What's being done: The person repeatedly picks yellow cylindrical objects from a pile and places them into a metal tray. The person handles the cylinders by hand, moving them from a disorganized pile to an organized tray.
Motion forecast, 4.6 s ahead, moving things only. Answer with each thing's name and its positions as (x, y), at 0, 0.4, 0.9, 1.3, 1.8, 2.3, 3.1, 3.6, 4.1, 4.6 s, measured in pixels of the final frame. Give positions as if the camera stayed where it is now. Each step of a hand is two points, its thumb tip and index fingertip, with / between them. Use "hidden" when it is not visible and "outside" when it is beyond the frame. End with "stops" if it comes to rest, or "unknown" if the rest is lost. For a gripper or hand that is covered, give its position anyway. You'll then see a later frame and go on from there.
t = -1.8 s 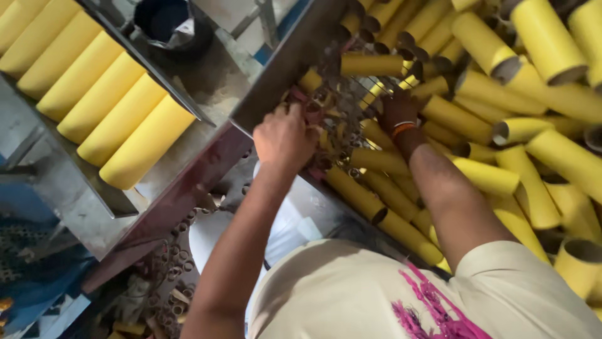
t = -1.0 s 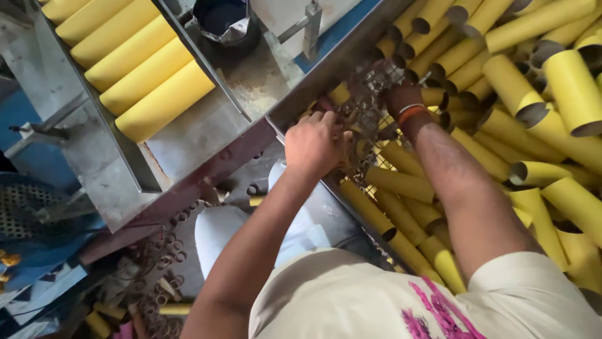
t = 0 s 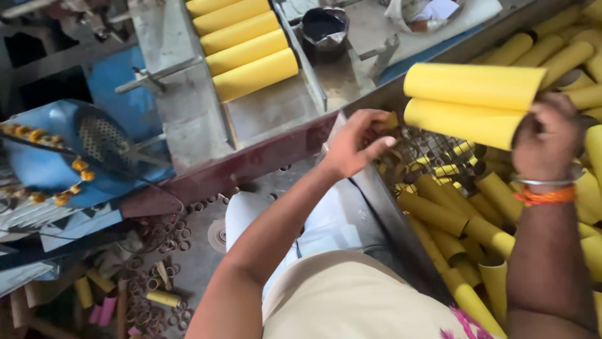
pair of yellow cardboard tubes: (470, 102) (329, 84) (272, 93) (255, 57) stops
pair of yellow cardboard tubes: hidden hidden hidden (432, 197) (445, 173) (465, 138) (332, 88) (280, 89) (252, 56) (252, 56)
pair of yellow cardboard tubes: hidden hidden hidden hidden hidden hidden hidden hidden (441, 169) (455, 194)
left hand: (391, 143)/(384, 117) (290, 118)/(252, 58) (278, 129)/(257, 69) (414, 159)/(416, 118) (417, 171)/(412, 148) (405, 167)/(405, 140) (260, 102)/(230, 67) (291, 119)/(273, 70) (411, 156)/(415, 121) (406, 160)/(405, 142)
right hand: (522, 111)/(520, 107) (370, 69)/(372, 52) (390, 99)/(385, 90) (433, 191)/(438, 180) (406, 191)/(410, 183) (508, 132)/(507, 120) (379, 72)/(387, 54) (371, 89)/(370, 81) (427, 184)/(435, 167) (419, 180)/(414, 173)

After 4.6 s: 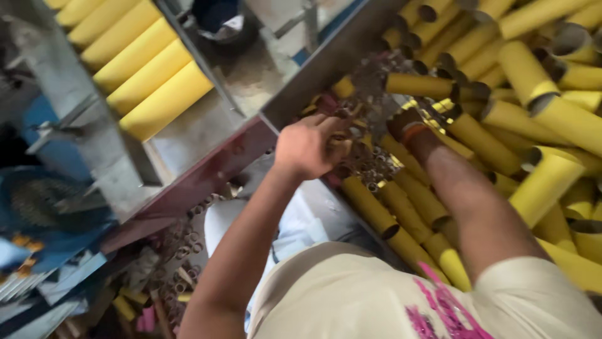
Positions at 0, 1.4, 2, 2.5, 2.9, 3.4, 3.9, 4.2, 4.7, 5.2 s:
pair of yellow cardboard tubes: (440, 139) (223, 76) (195, 102) (148, 73) stops
pair of yellow cardboard tubes: hidden hidden hidden (433, 177) (431, 174) (420, 169) (312, 59) (212, 110) (198, 107) (154, 83)
left hand: (347, 145)/(343, 125) (176, 136)/(101, 97) (228, 122)/(185, 73) (353, 134)/(348, 114) (346, 123)/(333, 118) (336, 150)/(335, 130) (191, 162)/(184, 154) (155, 149)/(117, 130) (206, 150)/(165, 107) (344, 143)/(337, 101)
right hand: (398, 135)/(394, 128) (247, 37)/(239, 20) (409, 81)/(414, 77) (413, 144)/(411, 140) (389, 167)/(388, 165) (413, 137)/(412, 134) (378, 10)/outside (239, 64)/(228, 45) (327, 65)/(326, 53) (422, 121)/(439, 106)

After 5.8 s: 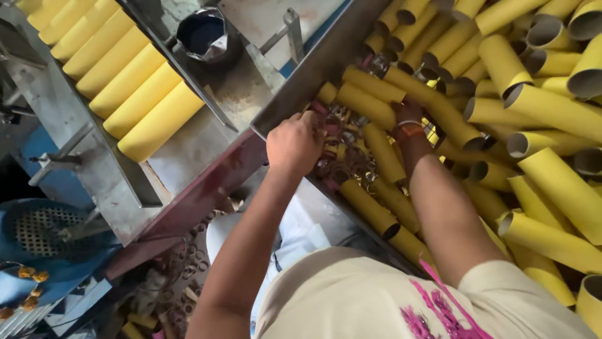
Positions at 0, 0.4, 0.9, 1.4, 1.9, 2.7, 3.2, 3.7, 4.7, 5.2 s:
pair of yellow cardboard tubes: (370, 96) (369, 102) (189, 142) (150, 146) (144, 142) (123, 101) stops
yellow cardboard tube: (384, 153) (384, 153) (384, 153) (384, 153) (384, 153) (384, 153) (390, 180) (415, 144) (160, 131) (140, 108)
left hand: (322, 127)/(312, 121) (322, 137)/(310, 113) (132, 150)/(91, 138) (191, 152)/(134, 109) (222, 133)/(189, 92) (330, 149)/(323, 125) (331, 149)/(322, 129) (329, 156)/(325, 132) (189, 130)/(155, 109) (331, 126)/(310, 86)
right hand: (391, 98)/(399, 84) (426, 72)/(430, 66) (285, 67)/(279, 34) (180, 99)/(168, 83) (391, 114)/(396, 85) (383, 128)/(370, 119) (405, 171)/(379, 156) (437, 123)/(433, 125) (401, 108)/(407, 97) (354, 145)/(347, 116)

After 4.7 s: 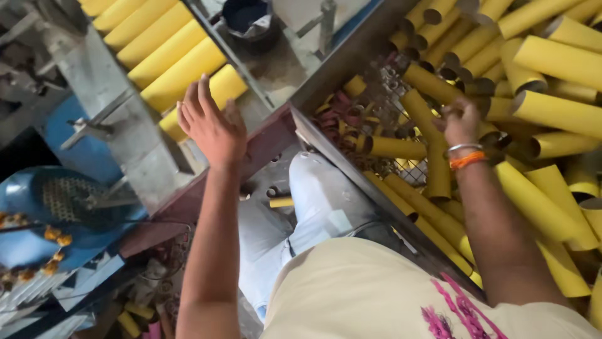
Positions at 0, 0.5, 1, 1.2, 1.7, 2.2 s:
yellow cardboard tube: (207, 100) (192, 76) stops
pair of yellow cardboard tubes: (428, 132) (428, 132) (431, 151) (426, 110) (252, 66) (228, 95)
left hand: (237, 102)/(211, 75) (374, 111)/(359, 70) (370, 110)/(358, 87) (368, 112)/(357, 87) (273, 116)/(211, 50) (246, 133)/(203, 76)
right hand: (431, 108)/(438, 98) (378, 142)/(374, 113) (404, 122)/(414, 109) (430, 91)/(441, 69) (272, 42)/(273, 29) (409, 54)/(421, 31)

